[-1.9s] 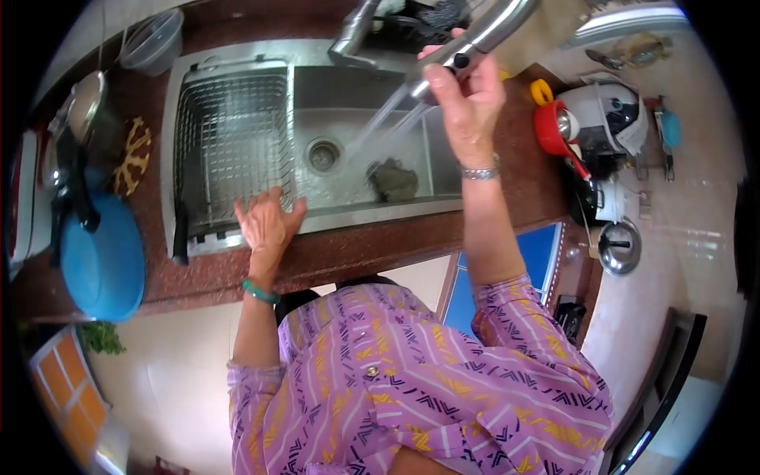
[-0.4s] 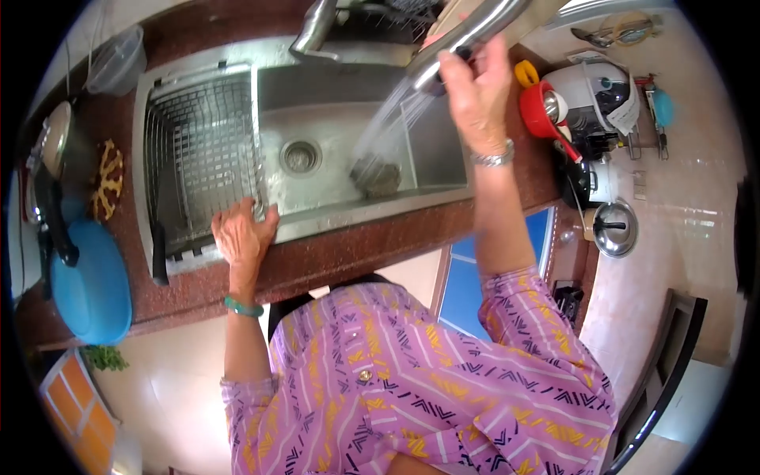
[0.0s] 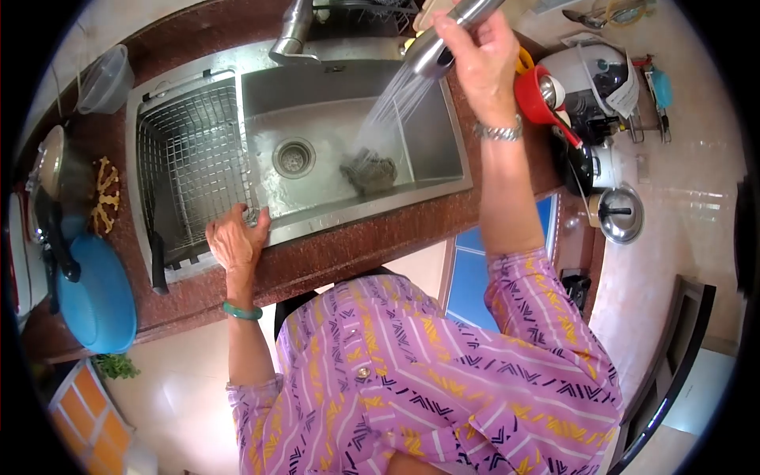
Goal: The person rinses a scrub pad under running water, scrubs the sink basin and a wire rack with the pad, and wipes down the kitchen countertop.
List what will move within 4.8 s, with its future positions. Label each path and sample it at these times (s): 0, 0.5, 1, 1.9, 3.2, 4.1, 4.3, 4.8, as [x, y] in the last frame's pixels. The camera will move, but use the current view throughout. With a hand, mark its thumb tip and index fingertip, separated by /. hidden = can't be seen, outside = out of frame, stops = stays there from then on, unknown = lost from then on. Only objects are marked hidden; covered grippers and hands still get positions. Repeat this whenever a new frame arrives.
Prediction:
steel faucet with spray head: [437, 45] [467, 38] [468, 24] stops
gray scrub cloth: [369, 173] [369, 173] [369, 173] [340, 189] [395, 114] [377, 155] [382, 150] [376, 162]
blue plastic colander: [97, 294] [97, 294] [97, 294] [97, 294] [97, 294] [97, 294] [105, 315] [98, 339]
left hand: [265, 212]/[243, 210] [265, 210]/[244, 208] [263, 210]/[243, 207] [265, 203]/[242, 207] [256, 203]/[239, 202] [127, 346]/[134, 344] [126, 368]/[130, 363] [115, 424]/[106, 417]
right hand: [439, 14]/outside [472, 5]/outside [419, 58]/[407, 65] [356, 186]/[348, 186] [400, 101]/[402, 97] [397, 134]/[399, 133] [403, 131]/[406, 131] [387, 142]/[380, 141]

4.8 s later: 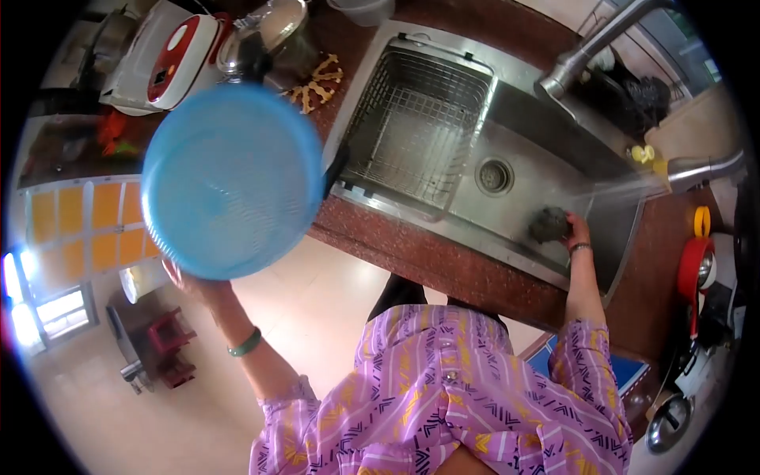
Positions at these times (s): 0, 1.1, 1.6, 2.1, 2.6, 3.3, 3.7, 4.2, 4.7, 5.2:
gray scrub cloth: [550, 224] [570, 219] [566, 213] [550, 195] [556, 202] [581, 208] [587, 203] [592, 194] [556, 171] [563, 190]
blue plastic colander: [233, 182] [379, 105] stops
left hand: [182, 244]/[178, 233] [500, 159]/[502, 152] [558, 187]/[568, 191] [559, 186]/[564, 195] [556, 188]/[563, 197] [584, 165]/[581, 167] [564, 202]/[560, 184] [592, 193]/[589, 179] [545, 151]/[551, 151] [540, 159]/[546, 164]
right hand: [568, 215]/[563, 209] [585, 209]/[582, 203] [577, 192]/[579, 194] [567, 192]/[566, 192] [569, 195]/[568, 191] [590, 227]/[591, 221] [610, 202]/[611, 197] [601, 209]/[605, 189] [583, 213]/[582, 200] [582, 193]/[572, 189]

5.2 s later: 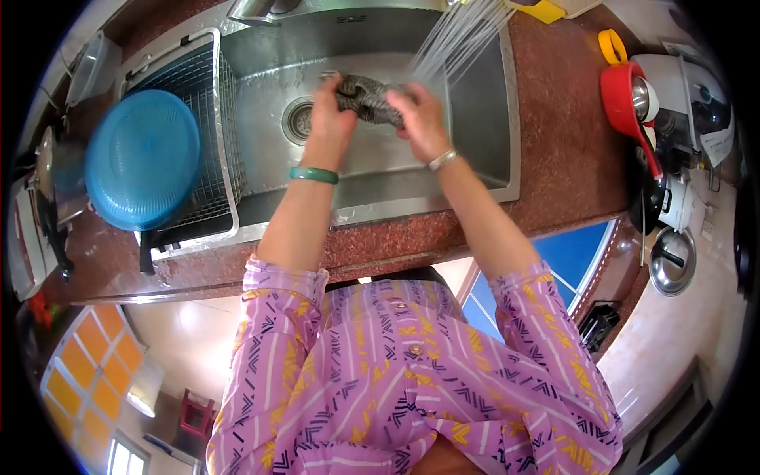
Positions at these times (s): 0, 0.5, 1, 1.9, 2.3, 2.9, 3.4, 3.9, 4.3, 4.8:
gray scrub cloth: [369, 100] [416, 133] [435, 92] [392, 113] [389, 117] [385, 113] [402, 123] [379, 105] [389, 116] [381, 99]
left hand: [337, 79]/[348, 79] [294, 37]/[294, 50] [321, 17]/[318, 28] [384, 93]/[399, 94] [380, 94]/[394, 96] [372, 104]/[381, 99] [422, 132]/[420, 122] [367, 93]/[385, 90] [417, 136]/[402, 115] [352, 87]/[404, 100]
right hand: [393, 88]/[380, 92] [421, 104]/[427, 111] [440, 73]/[441, 72] [396, 80]/[402, 84] [404, 80]/[409, 91] [406, 94]/[405, 82] [387, 80]/[384, 73] [421, 76]/[377, 61] [360, 87]/[367, 81] [445, 60]/[361, 41]

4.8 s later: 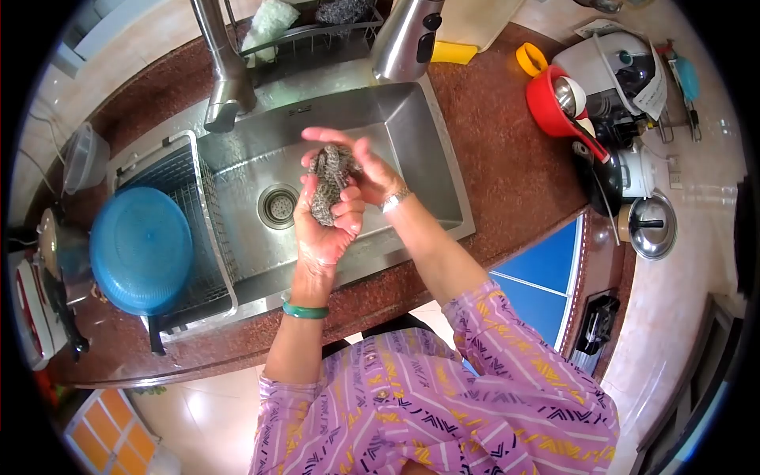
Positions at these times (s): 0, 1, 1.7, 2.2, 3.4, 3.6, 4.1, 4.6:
gray scrub cloth: [331, 180] [333, 204] [333, 200] [315, 210] [163, 172] [199, 162] [220, 314] [393, 236]
left hand: [308, 175]/[349, 177] [341, 196]/[350, 201] [332, 197]/[353, 210] [338, 215]/[328, 221] [203, 324]/[190, 311] [194, 336]/[185, 321] [192, 333]/[187, 326] [188, 332]/[183, 325]
right hand: [369, 139]/[308, 135] [305, 164]/[306, 163] [346, 136]/[289, 162] [277, 172]/[288, 183] [163, 161]/[168, 146] [204, 183]/[199, 175] [197, 339]/[192, 330] [394, 237]/[402, 226]

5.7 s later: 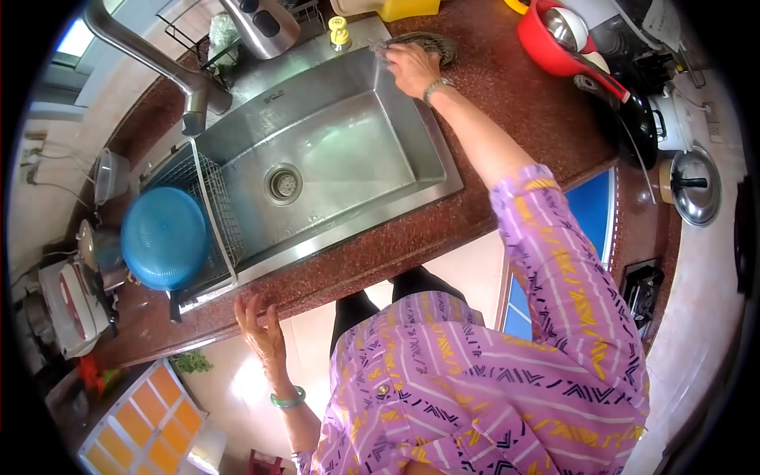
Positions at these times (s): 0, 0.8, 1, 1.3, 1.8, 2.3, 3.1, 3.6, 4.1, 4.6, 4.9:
gray scrub cloth: [418, 50] [376, 37] [324, 86] [248, 95] [286, 74] [157, 182] [170, 167] [168, 149] [149, 172] [173, 114] [152, 135]
left hand: [270, 308]/[255, 296] [265, 275]/[239, 268] [265, 275]/[239, 268] [264, 275]/[238, 267] [264, 277]/[239, 269] [264, 279]/[238, 269] stops
right hand: [398, 68]/[385, 57] [376, 56]/[369, 41] [331, 81]/[320, 67] [237, 112]/[228, 100] [278, 91]/[279, 72] [171, 175]/[155, 168] [179, 180]/[170, 172] [168, 150]/[160, 147] [157, 163]/[142, 159] [163, 134]/[166, 122] [153, 169]/[148, 156]

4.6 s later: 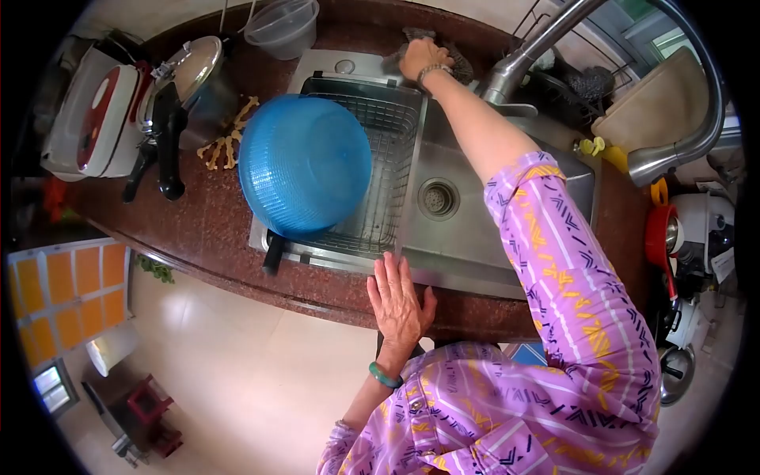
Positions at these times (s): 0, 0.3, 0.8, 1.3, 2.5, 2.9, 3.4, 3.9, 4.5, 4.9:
gray scrub cloth: [427, 56] [389, 48] [372, 147] [346, 291] [303, 367] [214, 246] [137, 209] [116, 170] [135, 111] [104, 189]
left hand: [426, 291]/[401, 258] [426, 291]/[402, 258] [422, 290]/[400, 259] [317, 332]/[318, 326] [265, 336]/[271, 321] [189, 348]/[195, 342] [158, 324]/[164, 320] [102, 239]/[94, 233] [94, 204]/[90, 197] [94, 206]/[91, 199]
right hand: [401, 60]/[408, 52] [359, 77]/[359, 60] [398, 157]/[390, 145] [351, 306]/[330, 302] [337, 356]/[317, 350] [214, 270]/[212, 240] [126, 229]/[126, 213] [111, 176]/[111, 164] [132, 118]/[131, 105] [105, 197]/[103, 186]

